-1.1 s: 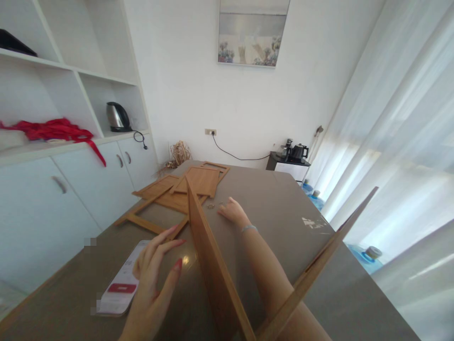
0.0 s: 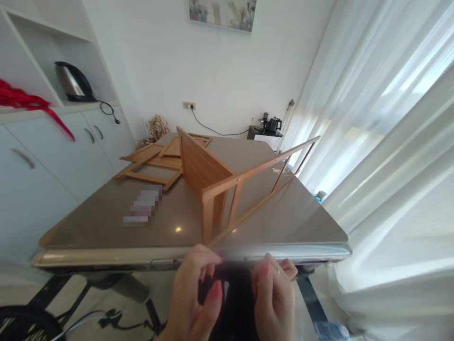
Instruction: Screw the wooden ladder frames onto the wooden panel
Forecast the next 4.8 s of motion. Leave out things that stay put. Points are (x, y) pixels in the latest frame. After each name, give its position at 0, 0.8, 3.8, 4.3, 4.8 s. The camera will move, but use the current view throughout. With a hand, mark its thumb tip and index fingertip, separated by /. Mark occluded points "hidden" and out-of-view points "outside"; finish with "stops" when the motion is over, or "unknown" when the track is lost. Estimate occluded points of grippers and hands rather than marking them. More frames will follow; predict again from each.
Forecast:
solid wooden panel: (202, 170) (202, 170) hidden hidden (193, 157)
left hand: (209, 282)/(217, 266) (232, 287)/(233, 297) unknown
right hand: (262, 265)/(254, 292) (253, 283)/(244, 295) (247, 196)/(237, 201) (247, 196)/(238, 204) (247, 196)/(238, 204)

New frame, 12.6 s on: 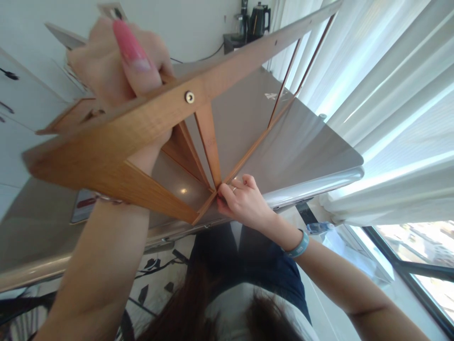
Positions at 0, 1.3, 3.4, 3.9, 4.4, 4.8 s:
wooden ladder frame: (223, 76) (237, 108) (226, 101) (225, 100) (225, 94) (224, 95)
solid wooden panel: (184, 153) (94, 81) hidden hidden (77, 53) (78, 54)
left hand: (133, 42)/(163, 94) (144, 39)/(165, 104) unknown
right hand: (221, 195)/(224, 196) (230, 197)/(221, 202) (223, 196)/(226, 198) (223, 197)/(224, 204) (220, 200)/(224, 200) (224, 202)/(225, 206)

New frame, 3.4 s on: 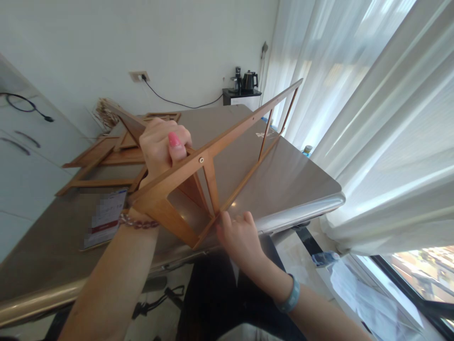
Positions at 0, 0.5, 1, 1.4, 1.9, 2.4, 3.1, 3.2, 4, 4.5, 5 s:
solid wooden panel: hidden hidden (135, 131) (135, 130) (136, 130) (136, 129) (137, 131) (136, 131) (135, 124) (189, 182) (164, 151)
right hand: (221, 222)/(224, 223) (221, 223)/(221, 229) (218, 226)/(222, 226) (222, 228)/(223, 232) (219, 227)/(223, 227) (217, 228)/(224, 227) (217, 227)/(227, 224) (231, 212)/(237, 214) (260, 180)/(260, 181) (258, 183)/(260, 184) (228, 218)/(232, 222)

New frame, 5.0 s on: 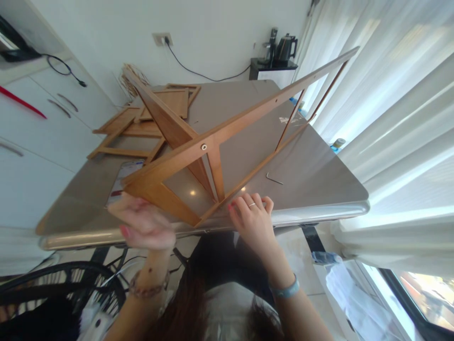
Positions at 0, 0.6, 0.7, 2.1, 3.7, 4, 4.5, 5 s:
left hand: (156, 216)/(165, 184) (205, 212)/(206, 213) (205, 211)/(205, 214) (205, 210)/(201, 219) (214, 274)/(221, 246) (213, 252)/(217, 260) (213, 258)/(214, 263) (217, 257)/(217, 260)
right hand: (232, 205)/(234, 209) (218, 209)/(224, 209) (219, 209)/(225, 209) (222, 209)/(225, 212) (221, 258)/(224, 270) (225, 266)/(227, 275) (221, 270)/(219, 272) (221, 272)/(219, 273)

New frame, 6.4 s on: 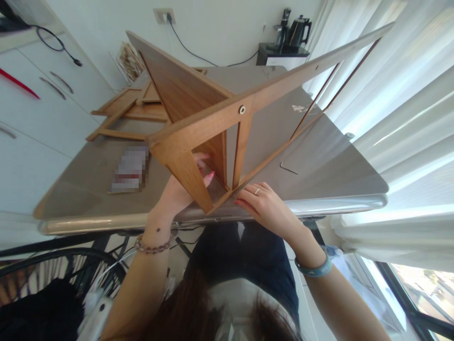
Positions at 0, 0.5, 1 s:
left hand: (210, 175)/(207, 159) (228, 174)/(213, 178) (228, 172)/(214, 181)

